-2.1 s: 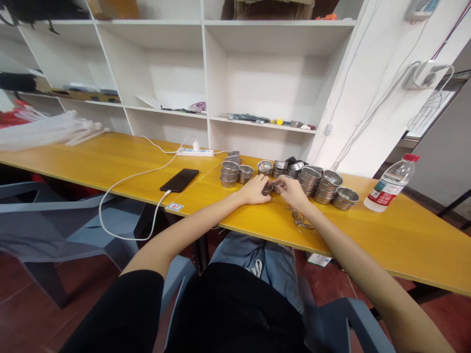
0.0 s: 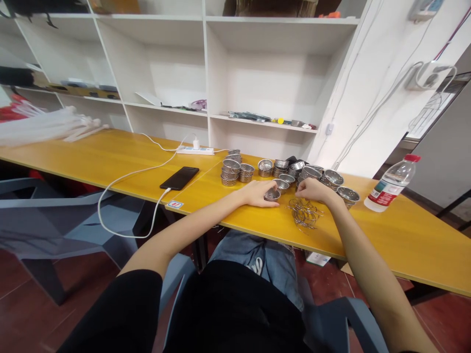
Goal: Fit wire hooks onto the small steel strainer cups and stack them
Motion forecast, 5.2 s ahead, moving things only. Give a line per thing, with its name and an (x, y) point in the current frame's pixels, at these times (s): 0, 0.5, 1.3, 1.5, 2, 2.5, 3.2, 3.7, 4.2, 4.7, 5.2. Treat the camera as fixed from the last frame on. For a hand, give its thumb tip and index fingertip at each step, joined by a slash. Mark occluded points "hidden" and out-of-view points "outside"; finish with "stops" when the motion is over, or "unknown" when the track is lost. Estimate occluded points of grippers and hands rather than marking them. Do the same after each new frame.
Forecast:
thin wire hook: (296, 194) (296, 194) (291, 193) (287, 195) (286, 197) (285, 190) (285, 189) stops
left hand: (279, 206)/(276, 192) (279, 206)/(277, 192) (274, 208)/(273, 188) (274, 208)/(272, 189) (277, 204)/(276, 187) (275, 202)/(277, 185) stops
right hand: (298, 196)/(300, 198) (299, 194)/(299, 196) (297, 194)/(292, 195) (292, 196)/(289, 197) (289, 200)/(289, 202) (285, 190)/(289, 192) (286, 187)/(289, 189) (283, 187)/(288, 191) (283, 189)/(286, 194) (281, 192)/(284, 196) (279, 190)/(282, 194)

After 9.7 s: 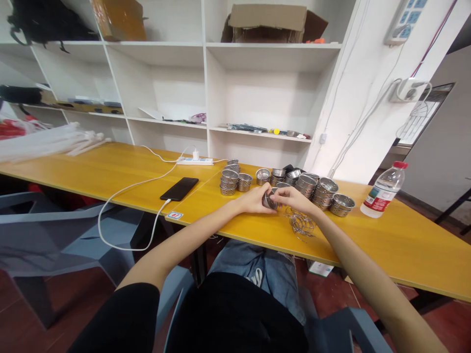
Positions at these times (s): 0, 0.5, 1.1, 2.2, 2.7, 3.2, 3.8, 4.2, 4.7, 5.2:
left hand: (276, 214)/(269, 196) (274, 211)/(268, 194) (272, 210)/(269, 194) (272, 209)/(268, 194) (272, 208)/(268, 193) (272, 210)/(268, 194) (273, 207)/(268, 192) (270, 209)/(270, 192) (272, 214)/(275, 195) (273, 215)/(279, 192)

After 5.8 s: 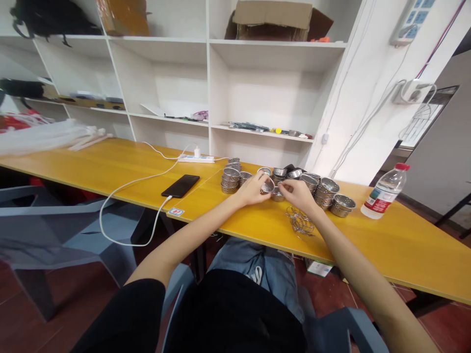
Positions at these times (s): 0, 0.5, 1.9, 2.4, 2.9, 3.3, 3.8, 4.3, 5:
small steel strainer cup: (267, 185) (248, 175) stops
thin wire hook: hidden hidden hidden hidden hidden hidden hidden (288, 207) (284, 198)
left hand: (270, 193)/(270, 184) (258, 174)/(256, 164) (256, 178)/(256, 173) (276, 200)/(280, 194) (278, 206)/(272, 198) (279, 210)/(279, 194) (278, 209)/(278, 192) (278, 209)/(279, 192) (278, 206)/(276, 187)
right hand: (280, 187)/(280, 193) (279, 190)/(282, 197) (287, 208)/(293, 210) (289, 213)/(292, 213) (288, 214)/(289, 215) (289, 213)/(288, 213) (287, 214)/(288, 212) (290, 210)/(289, 208) (287, 202)/(288, 198)

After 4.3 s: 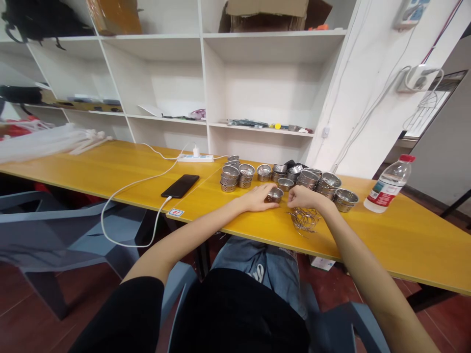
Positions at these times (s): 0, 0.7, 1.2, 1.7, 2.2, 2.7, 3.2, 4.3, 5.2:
thin wire hook: (288, 203) (284, 194) (277, 189) (274, 185) (277, 188) (277, 190) (275, 191) (273, 193) (270, 196)
left hand: (279, 206)/(279, 189) (278, 203)/(277, 184) (272, 201)/(278, 182) (273, 201)/(277, 178) (278, 209)/(279, 179) (277, 207)/(279, 181) (276, 205)/(273, 187) (276, 205)/(270, 188) (275, 207)/(269, 190)
right hand: (291, 206)/(290, 205) (287, 198)/(288, 194) (276, 192)/(278, 194) (273, 183)/(282, 190) (275, 180)/(285, 187) (274, 183)/(281, 189) (272, 188)/(283, 193) (269, 191)/(280, 199) (271, 202)/(271, 202)

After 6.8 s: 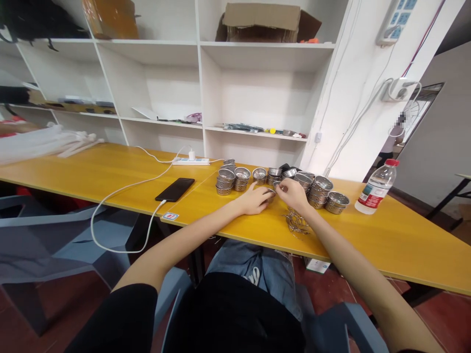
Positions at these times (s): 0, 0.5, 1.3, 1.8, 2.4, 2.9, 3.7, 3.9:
small steel strainer cup: (263, 196) (252, 194) (237, 191) stops
small steel strainer cup: (278, 185) (278, 185) (278, 185) (278, 185) (278, 189) (270, 194) (269, 200) (270, 200)
left hand: (267, 203)/(275, 196) (268, 202)/(269, 199) (254, 200)/(255, 203) (254, 200)/(254, 204) (257, 202)/(258, 205) (264, 199)/(270, 193) (274, 208)/(264, 202) (274, 209)/(264, 203)
right hand: (277, 186)/(279, 193) (277, 186)/(279, 193) (276, 190)/(278, 196) (276, 188)/(277, 194) (277, 196)/(274, 188) (276, 197)/(267, 195) (289, 208)/(295, 209) (288, 209)/(294, 209)

